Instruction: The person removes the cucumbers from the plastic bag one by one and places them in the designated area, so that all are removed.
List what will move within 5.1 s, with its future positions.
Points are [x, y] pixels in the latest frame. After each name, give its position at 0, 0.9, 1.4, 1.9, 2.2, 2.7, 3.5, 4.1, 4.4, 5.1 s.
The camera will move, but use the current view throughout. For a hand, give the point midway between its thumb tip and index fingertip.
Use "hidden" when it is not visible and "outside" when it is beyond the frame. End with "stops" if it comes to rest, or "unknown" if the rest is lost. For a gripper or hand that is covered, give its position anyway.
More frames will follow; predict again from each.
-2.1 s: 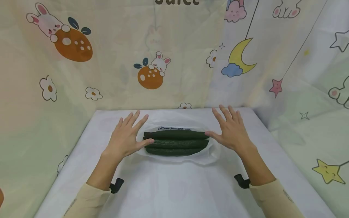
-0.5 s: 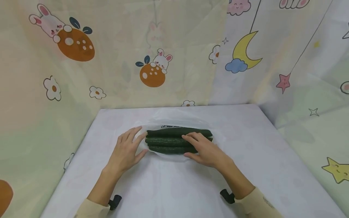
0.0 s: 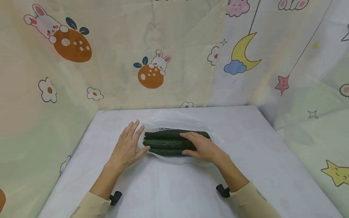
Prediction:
long green cucumber: [176, 144] [176, 144] [175, 144] [175, 146] [175, 144] [173, 142] [169, 138] [164, 130] [166, 126] [185, 111]
right hand: [183, 145] [182, 147] [182, 147] [183, 148] [184, 145] [182, 145] [179, 142] [177, 137] [180, 133] [199, 120]

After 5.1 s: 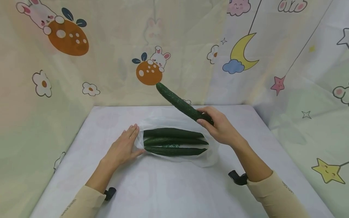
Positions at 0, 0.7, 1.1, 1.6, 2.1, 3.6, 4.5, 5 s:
long green cucumber: [186, 108] [211, 107] [224, 111] [230, 111] [232, 115] [237, 120] [238, 123] [237, 123]
right hand: [198, 118] [219, 114] [228, 116] [237, 117] [238, 120] [242, 121] [239, 123] [232, 119]

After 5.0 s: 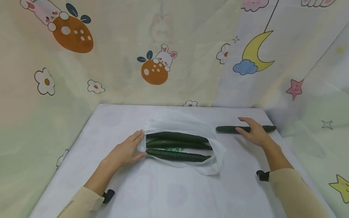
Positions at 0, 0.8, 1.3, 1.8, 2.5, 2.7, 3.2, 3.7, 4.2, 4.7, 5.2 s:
right hand: [240, 125] [235, 125] [226, 126] [213, 130] [199, 133] [194, 134] [182, 140] [174, 144] [176, 140] [175, 138] [174, 137]

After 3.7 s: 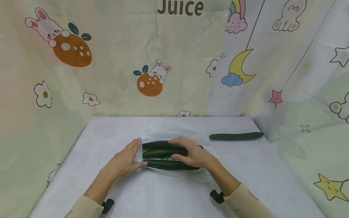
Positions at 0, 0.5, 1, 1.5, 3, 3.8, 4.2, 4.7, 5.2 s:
long green cucumber: [174, 145] [174, 144] [174, 144] [174, 144] [175, 144] [174, 148] [172, 151] [170, 152] [169, 149]
right hand: [171, 152] [173, 148] [171, 146] [170, 146] [166, 146] [169, 150] [168, 153] [167, 154] [169, 152]

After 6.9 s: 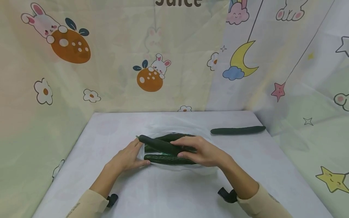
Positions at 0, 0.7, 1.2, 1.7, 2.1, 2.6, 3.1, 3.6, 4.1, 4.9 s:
long green cucumber: [173, 150] [182, 151] [194, 150] [207, 149] [216, 148] [225, 147] [240, 144] [245, 142] [247, 139] [250, 140]
right hand: [176, 152] [186, 154] [198, 152] [209, 151] [216, 150] [224, 147] [236, 144] [242, 141] stops

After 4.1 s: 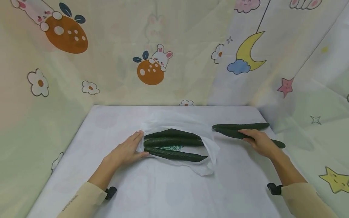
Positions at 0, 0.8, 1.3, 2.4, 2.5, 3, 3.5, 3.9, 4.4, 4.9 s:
right hand: [245, 137] [247, 137] [246, 136] [244, 132] [244, 132] [240, 131] [235, 133] [230, 136] [223, 139] [219, 140]

